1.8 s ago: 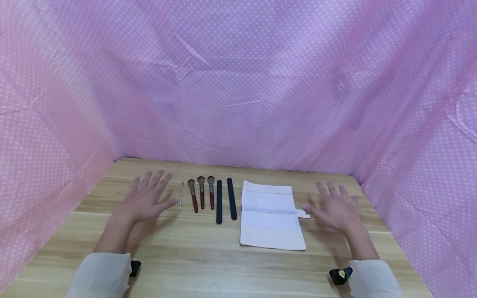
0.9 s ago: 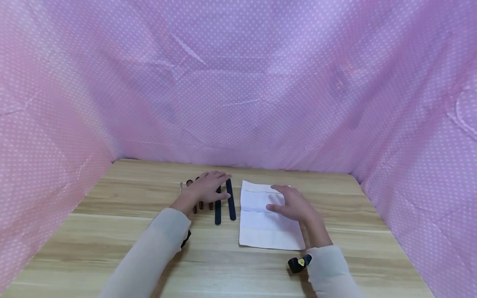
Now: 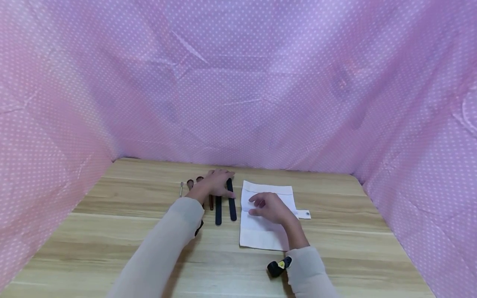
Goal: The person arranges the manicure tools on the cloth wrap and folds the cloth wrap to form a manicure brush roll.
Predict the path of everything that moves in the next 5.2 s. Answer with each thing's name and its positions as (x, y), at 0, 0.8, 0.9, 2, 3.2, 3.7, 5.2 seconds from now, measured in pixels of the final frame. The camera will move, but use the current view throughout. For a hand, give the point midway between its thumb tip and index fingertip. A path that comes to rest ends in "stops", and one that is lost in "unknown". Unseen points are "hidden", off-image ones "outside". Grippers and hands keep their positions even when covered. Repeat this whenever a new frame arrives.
black nail file: (232, 200) (231, 198) (232, 196) (243, 180) (244, 191) (244, 198) (241, 208)
left hand: (233, 185) (232, 186) (233, 183) (239, 160) (243, 172) (242, 180) (239, 196)

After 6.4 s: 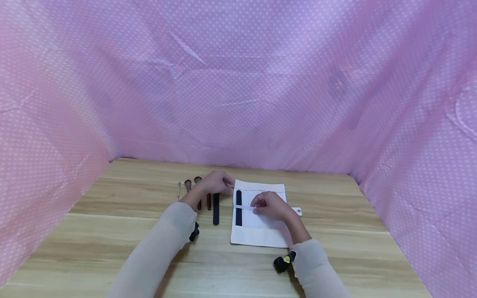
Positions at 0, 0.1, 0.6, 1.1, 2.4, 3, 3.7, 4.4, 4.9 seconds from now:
black nail file: (216, 204) (216, 204) (216, 204) (218, 203) (225, 202) (238, 189) (244, 181) (246, 182) (248, 182)
left hand: (231, 189) (226, 186) (219, 185) (220, 189) (229, 182) (236, 168) (237, 162) (242, 163) (243, 163)

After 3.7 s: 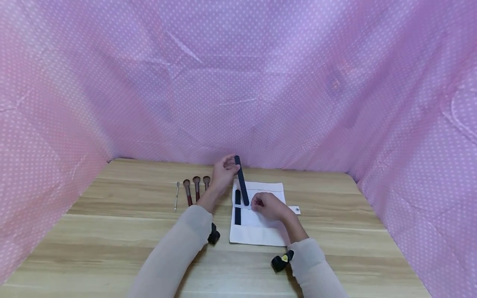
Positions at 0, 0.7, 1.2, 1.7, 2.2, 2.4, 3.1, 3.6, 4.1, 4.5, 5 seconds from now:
black nail file: (242, 180) (244, 181) (246, 181) (247, 183) (248, 193) (248, 193) (248, 202) (248, 203) (248, 204) (247, 206) (248, 208)
left hand: (236, 161) (240, 162) (242, 162) (243, 165) (246, 174) (247, 175) (246, 184) (245, 184) (244, 185) (245, 187) (245, 191)

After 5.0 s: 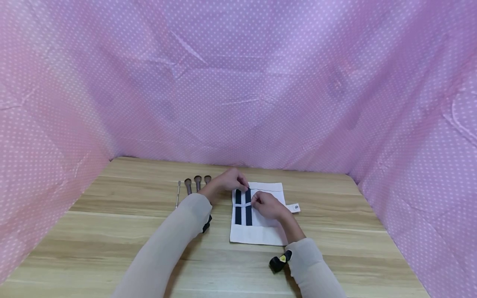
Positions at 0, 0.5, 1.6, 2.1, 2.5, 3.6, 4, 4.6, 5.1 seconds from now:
red-handled brush: (208, 180) (208, 180) (208, 180) (208, 180) (208, 192) (221, 190) (229, 182) (250, 180) (257, 186)
left hand: (246, 190) (245, 192) (243, 191) (224, 186) (209, 186) (222, 185) (230, 179) (249, 177) (255, 181)
right hand: (251, 206) (251, 205) (261, 211) stops

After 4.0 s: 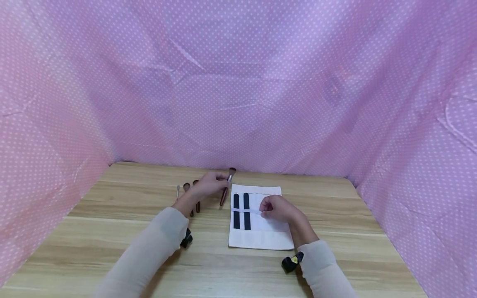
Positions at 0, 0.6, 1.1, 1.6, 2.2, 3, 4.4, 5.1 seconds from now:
red-handled brush: (227, 186) (249, 184) (255, 189) (257, 193) (257, 200) (258, 212) stops
left hand: (228, 183) (248, 180) (254, 185) (255, 183) (257, 190) (257, 200) (205, 186) (201, 190)
right hand: (261, 216) (262, 214) (261, 214) (261, 213) (260, 213) (261, 212) (270, 211) (270, 215)

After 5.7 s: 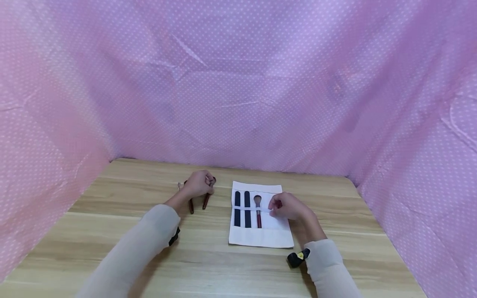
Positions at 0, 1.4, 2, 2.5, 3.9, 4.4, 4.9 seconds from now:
red-handled brush: (209, 193) (256, 186) (264, 190) (265, 191) (267, 210) stops
left hand: (210, 187) (255, 181) (264, 184) (264, 181) (267, 198) (267, 202) (252, 188)

